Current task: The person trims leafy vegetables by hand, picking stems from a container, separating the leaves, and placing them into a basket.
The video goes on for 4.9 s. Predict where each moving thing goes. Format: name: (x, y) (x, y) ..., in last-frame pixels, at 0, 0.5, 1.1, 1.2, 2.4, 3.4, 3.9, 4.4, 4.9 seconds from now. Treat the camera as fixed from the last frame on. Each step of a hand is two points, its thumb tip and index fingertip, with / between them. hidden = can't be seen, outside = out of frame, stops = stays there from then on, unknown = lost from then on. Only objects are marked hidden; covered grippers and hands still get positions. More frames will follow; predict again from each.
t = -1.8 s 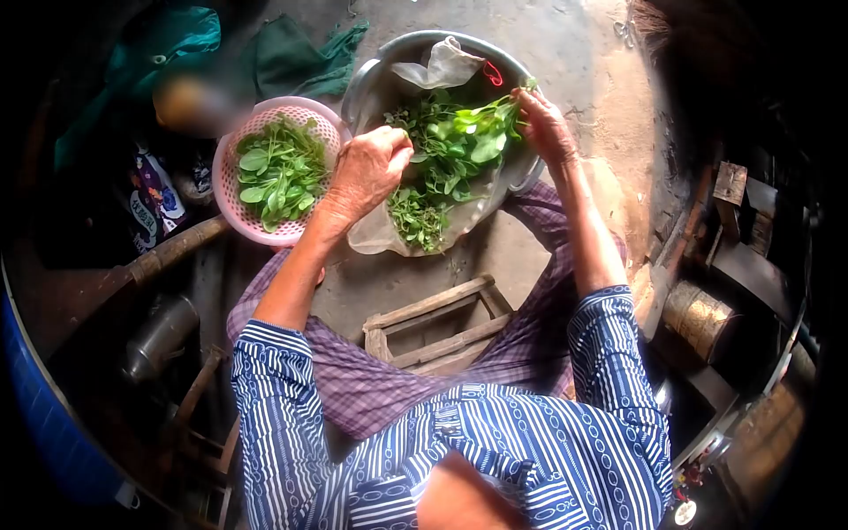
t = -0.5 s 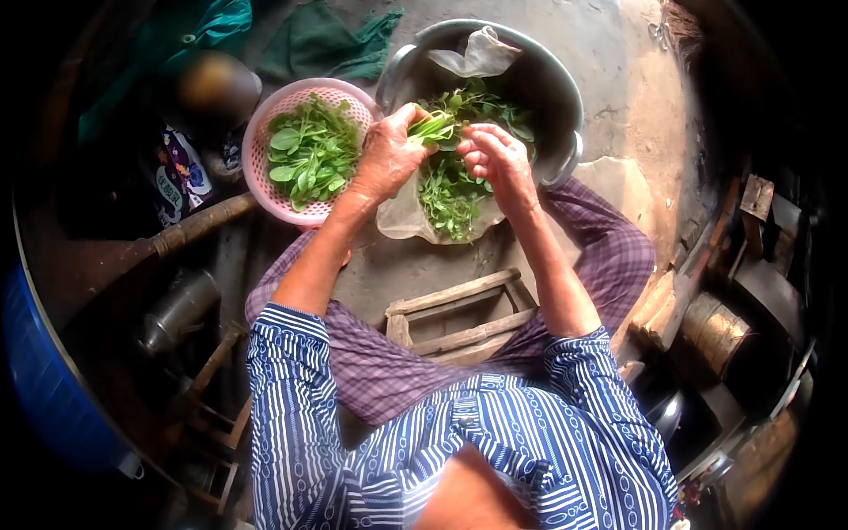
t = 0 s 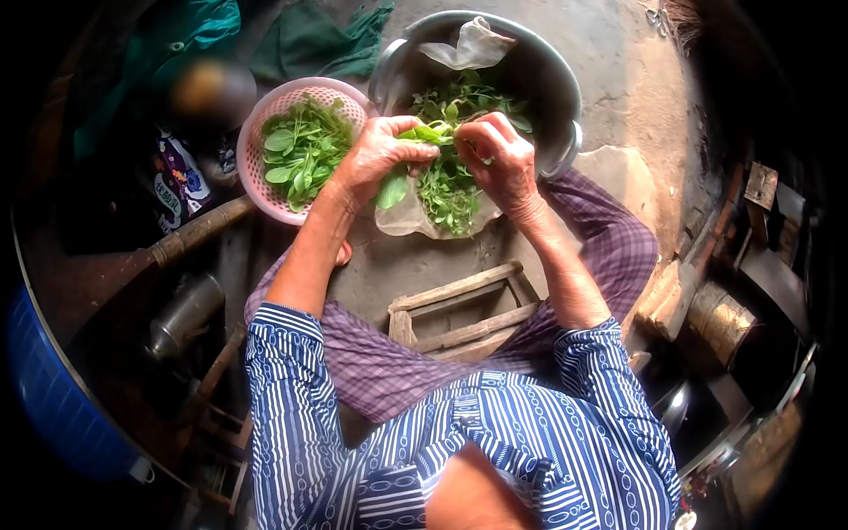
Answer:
bunch of leafy greens: (419, 138) (422, 137) (425, 140) (427, 142) (430, 161) (427, 185) (385, 123) (357, 116) (361, 114)
left hand: (437, 152)/(438, 143) (436, 150)/(438, 145) (437, 150)/(438, 146) (440, 154)/(440, 150) (447, 171)/(444, 170) (414, 193)/(434, 187) (407, 135)/(412, 121) (378, 119)/(377, 109) (384, 121)/(381, 107)
right hand: (461, 146)/(464, 135) (456, 150)/(462, 142) (488, 134)/(489, 130) (478, 139)/(481, 134) (460, 176)/(452, 175) (450, 193)/(448, 182) (486, 140)/(480, 143) (451, 179)/(451, 179) (435, 183)/(435, 182)

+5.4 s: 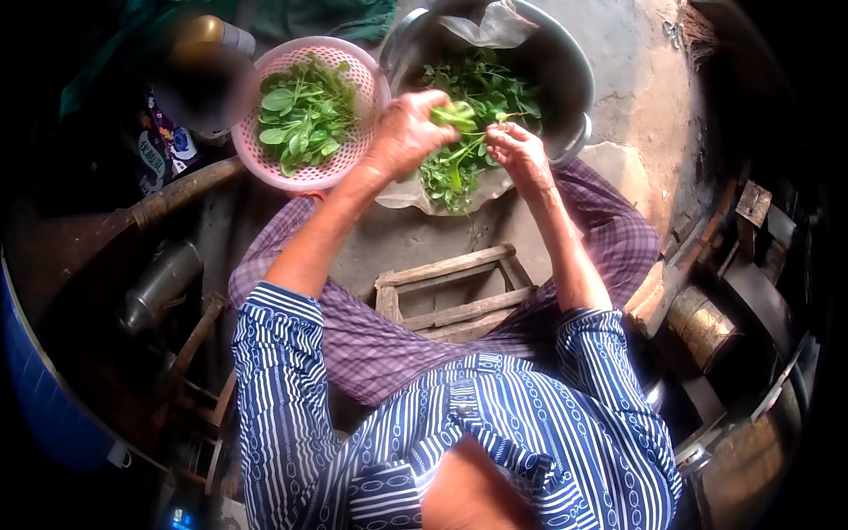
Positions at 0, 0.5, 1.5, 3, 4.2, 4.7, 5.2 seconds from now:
bunch of leafy greens: (448, 118) (440, 109) (425, 92) (436, 130) (443, 125) (443, 133) (424, 138)
leafy green sprig: (472, 148) (468, 108) hidden hidden hidden hidden hidden
leafy green sprig: hidden hidden (486, 114) (459, 138) (470, 124) (471, 126) (479, 158)
left hand: (458, 133)/(451, 119) (451, 116)/(443, 108) (439, 112)/(430, 104) (455, 117)/(458, 114) (462, 125)/(462, 123) (458, 137)/(458, 137) (421, 139)/(417, 134)
right hand: (494, 131)/(491, 128) (463, 108)/(460, 109) (481, 124)/(486, 119) (452, 134)/(450, 142) (473, 130)/(474, 133) (471, 133)/(473, 137) (469, 170)/(472, 162)

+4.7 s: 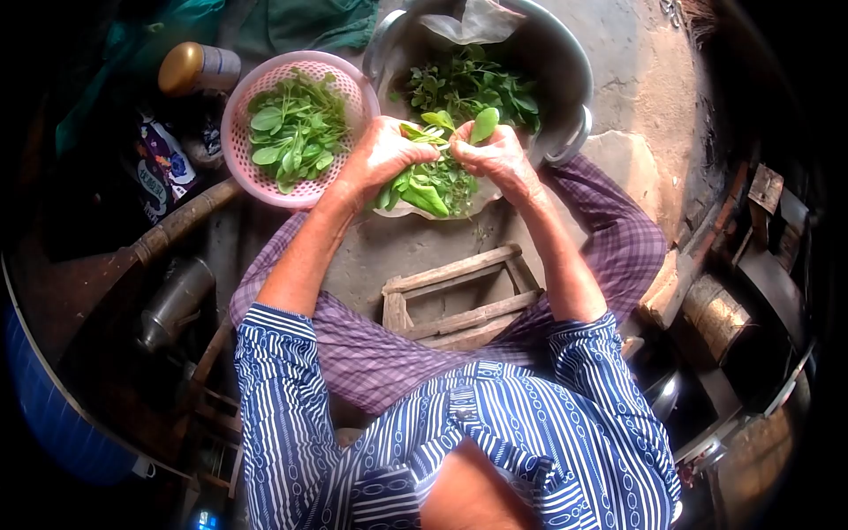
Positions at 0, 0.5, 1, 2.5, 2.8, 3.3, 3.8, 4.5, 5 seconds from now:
bunch of leafy greens: (416, 154) (401, 157) (393, 125) (405, 136) (411, 137) (411, 139) (310, 121) (272, 127) (272, 127)
leafy green sprig: (450, 138) (469, 165) hidden hidden hidden hidden hidden hidden hidden
left hand: (436, 153)/(438, 151) (402, 156)/(399, 149) (408, 134)/(402, 128) (432, 141)/(436, 140) (433, 141)/(441, 141) (436, 147)/(443, 133) (316, 124)/(311, 109) (356, 121)/(348, 113) (453, 144)/(433, 109)
right hand: (451, 145)/(455, 148) (459, 178)/(463, 170) (474, 103)/(472, 97) (457, 126)/(451, 120) (457, 128)/(454, 123) (448, 141)/(449, 134) (463, 187)/(459, 170) (469, 89)/(470, 84) (457, 118)/(451, 109)

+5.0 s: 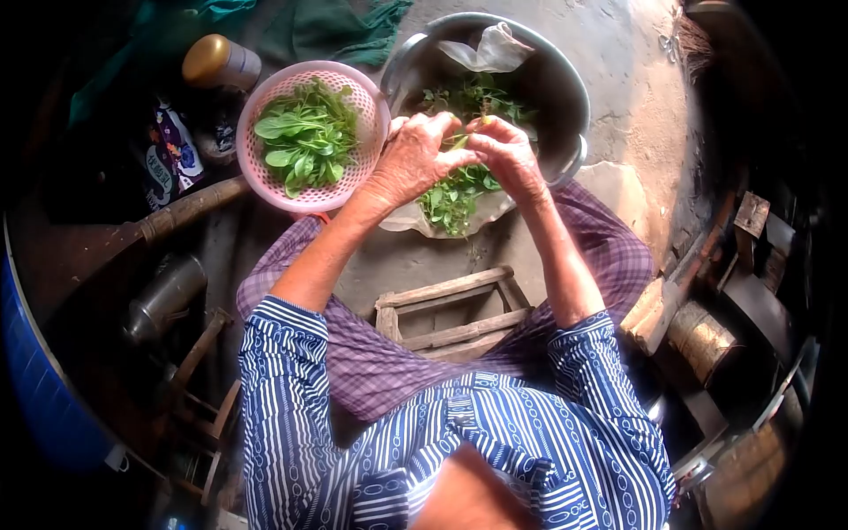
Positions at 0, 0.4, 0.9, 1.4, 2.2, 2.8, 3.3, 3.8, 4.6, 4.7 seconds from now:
bunch of leafy greens: hidden hidden hidden (479, 143) (508, 132) (505, 132) (482, 133) (470, 151) (415, 131) (415, 131)
left hand: (470, 158)/(454, 126) (441, 160)/(435, 161) (431, 165)/(424, 160) (427, 152)/(418, 148) (445, 145)/(438, 139) (504, 130)/(500, 123) (485, 124)/(478, 126) (475, 141)/(465, 143) (434, 126)/(424, 128) (432, 124)/(423, 128)
right hand: (475, 135)/(470, 127) (459, 163)/(458, 162) (446, 182)/(445, 185) (474, 146)/(484, 141) (522, 136)/(521, 139) (514, 140)/(513, 141) (522, 121)/(522, 112) (479, 134)/(475, 132) (461, 186)/(466, 172) (465, 183)/(466, 170)

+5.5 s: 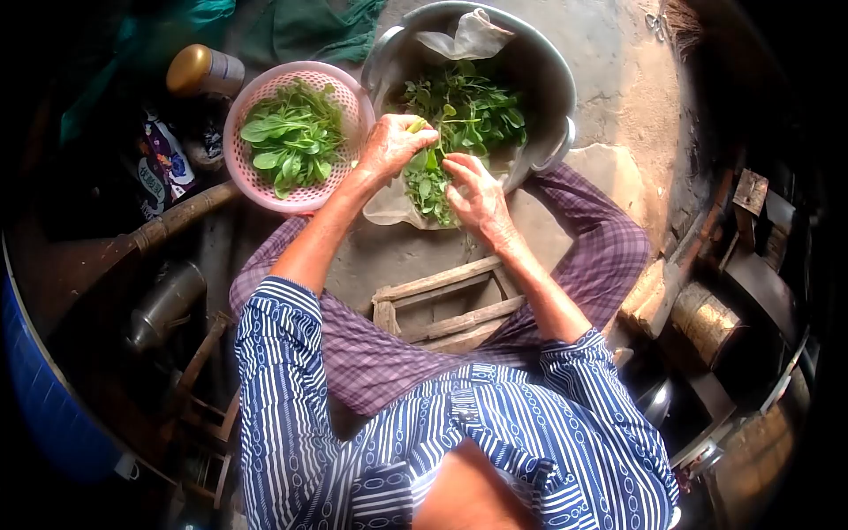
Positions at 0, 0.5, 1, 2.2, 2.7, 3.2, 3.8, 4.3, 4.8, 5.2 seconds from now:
bunch of leafy greens: (420, 135) (430, 159) (430, 168) (419, 156) (422, 141) (424, 141) (428, 140) (293, 131) (285, 124) (285, 124)
left hand: (433, 135)/(429, 134) (442, 168)/(436, 160) (435, 175)/(431, 170) (436, 134)/(440, 135) (436, 141)/(430, 143) (440, 153)/(438, 160) (440, 155)/(434, 156) (317, 140)/(306, 127) (357, 131)/(352, 105) (422, 134)/(419, 126)
right hand: (451, 187)/(448, 161) (451, 171)/(450, 164) (442, 177)/(437, 182) (449, 144)/(451, 135) (459, 137)/(453, 136) (450, 151)/(449, 149) (447, 146)/(445, 145) (448, 203)/(454, 176) (451, 130)/(452, 123) (480, 124)/(481, 122)

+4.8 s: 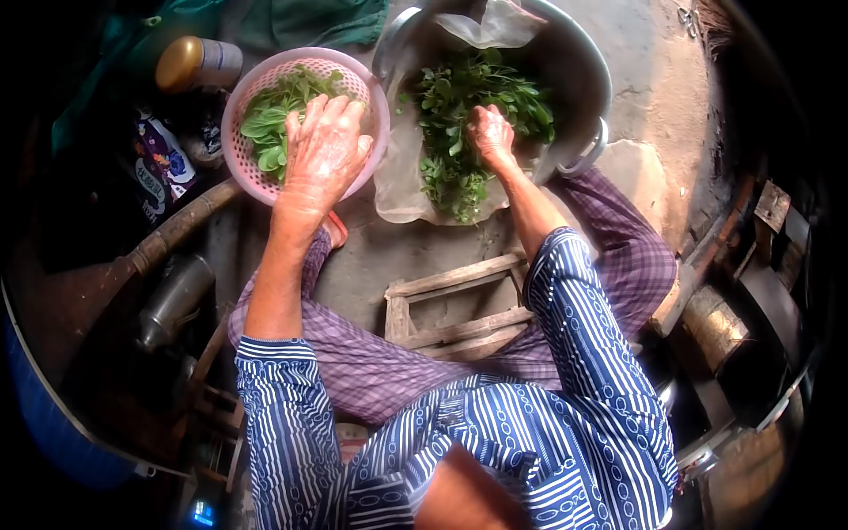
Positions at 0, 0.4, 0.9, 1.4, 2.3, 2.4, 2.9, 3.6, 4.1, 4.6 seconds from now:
leafy green sprig: (470, 130) (485, 148) (444, 176) (421, 150) (436, 148) (424, 139) hidden hidden hidden hidden
leafy green sprig: hidden hidden hidden hidden (499, 149) (497, 149) (454, 155) (457, 149) (460, 157) (462, 160)
left hand: (363, 139)/(356, 108) (440, 147)/(436, 135) (433, 184)/(431, 177) (426, 155)/(417, 153) (440, 153)/(434, 147) (439, 152)/(436, 147) (462, 156)/(459, 162) (447, 157)/(438, 154) (448, 167)/(445, 168) (449, 174)/(447, 176)
right hand: (471, 124)/(472, 116) (506, 128)/(507, 125) (446, 184)/(448, 182) (459, 182)/(463, 168) (520, 134)/(514, 135) (525, 137)/(512, 137) (475, 137)/(458, 120) (465, 150)/(464, 152) (466, 167)/(466, 166) (469, 168)/(466, 170)

